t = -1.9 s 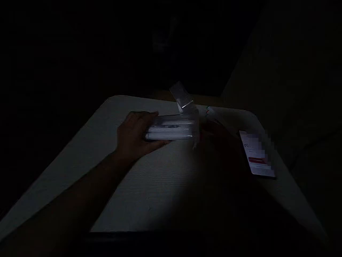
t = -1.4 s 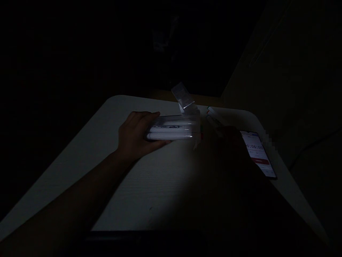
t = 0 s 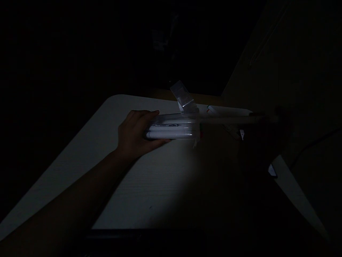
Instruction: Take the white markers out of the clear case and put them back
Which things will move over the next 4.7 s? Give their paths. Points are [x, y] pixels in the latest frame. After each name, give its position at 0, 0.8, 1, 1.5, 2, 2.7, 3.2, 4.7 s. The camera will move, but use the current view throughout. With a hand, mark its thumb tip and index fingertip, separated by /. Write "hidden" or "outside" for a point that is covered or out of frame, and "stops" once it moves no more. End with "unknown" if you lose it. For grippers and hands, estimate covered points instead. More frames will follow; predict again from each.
white marker with pinkish cap: hidden [224, 123] [224, 123] [224, 123] [219, 129] [233, 119] hidden hidden
right hand: [266, 117]/[274, 105] [210, 134]/[205, 118] [205, 138]/[198, 123] [221, 135]/[223, 122] [221, 135]/[227, 128] [243, 117]/[254, 109] unknown

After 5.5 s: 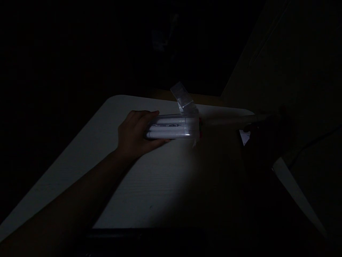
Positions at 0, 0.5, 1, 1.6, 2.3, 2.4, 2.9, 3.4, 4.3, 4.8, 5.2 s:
clear plastic marker case: [173, 126] [171, 125] [173, 127] [173, 127] [173, 125] [175, 127] [184, 132] [186, 128] [179, 127] [177, 123] [178, 123]
left hand: [167, 141]/[158, 113] [167, 140]/[157, 113] [168, 142]/[159, 113] [168, 142]/[159, 113] [169, 142]/[158, 113] [171, 145]/[160, 114] [178, 150]/[171, 120] [175, 150]/[176, 128] [178, 151]/[179, 135] stops

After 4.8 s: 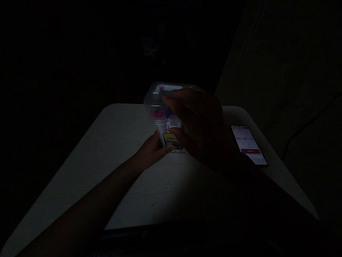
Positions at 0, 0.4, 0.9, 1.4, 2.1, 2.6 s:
right hand: [173, 125]/[157, 104] [178, 126]/[160, 105] [180, 118]/[161, 100] [180, 121]/[160, 102] [174, 123]/[157, 101] [177, 120]/[170, 94]

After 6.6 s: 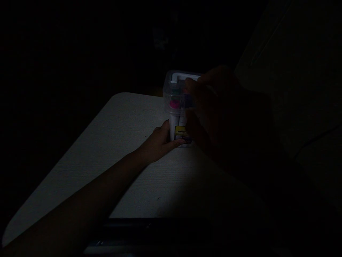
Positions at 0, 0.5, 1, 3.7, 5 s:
clear plastic marker case: [180, 111] [180, 111] [180, 112] [184, 114] [186, 112]
right hand: [190, 109]/[186, 86] [197, 100]/[184, 79] [197, 104]/[182, 81] [212, 123]/[214, 105] [200, 116]/[192, 114]

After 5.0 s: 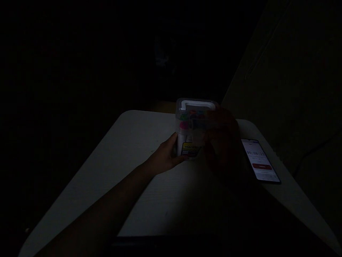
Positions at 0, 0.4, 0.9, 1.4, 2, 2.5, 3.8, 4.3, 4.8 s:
clear plastic marker case: [192, 131] [193, 132] [195, 132] [194, 133] [188, 131] [183, 135] [184, 137] [179, 133] [178, 131]
white marker: hidden hidden hidden hidden hidden hidden [220, 136] [227, 130] [223, 132]
left hand: [189, 158]/[185, 137] [189, 158]/[186, 136] [190, 159]/[187, 134] [188, 159]/[186, 133] [183, 153]/[179, 126] [180, 150]/[172, 125] [179, 152]/[174, 127] [175, 146]/[167, 123] [174, 142]/[165, 121]
right hand: [207, 137]/[200, 135] [209, 134]/[207, 108] [219, 73]/[208, 91] [207, 101]/[207, 116] [213, 116]/[204, 113] [211, 132]/[209, 128] [218, 137]/[217, 133] [245, 126]/[244, 128] unknown

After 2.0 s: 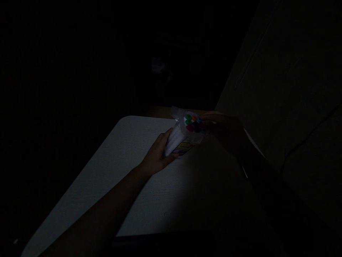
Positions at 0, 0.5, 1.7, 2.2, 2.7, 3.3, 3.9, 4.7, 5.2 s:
clear plastic marker case: [183, 136] [179, 139] [179, 141] [175, 138] [174, 136] [178, 139] [178, 139] [177, 139] [174, 137]
white marker: hidden hidden [211, 139] [217, 134] [214, 136] [211, 139] [208, 134] stops
left hand: [179, 156]/[174, 131] [176, 153]/[169, 131] [175, 155]/[170, 132] [171, 149]/[164, 128] [170, 146]/[162, 127] [172, 150]/[166, 129] [173, 151]/[167, 130] [172, 151]/[167, 130] [171, 148]/[163, 128]
right hand: [203, 122]/[196, 120] [203, 136]/[202, 132] [210, 140]/[208, 137] [233, 131]/[233, 133] unknown

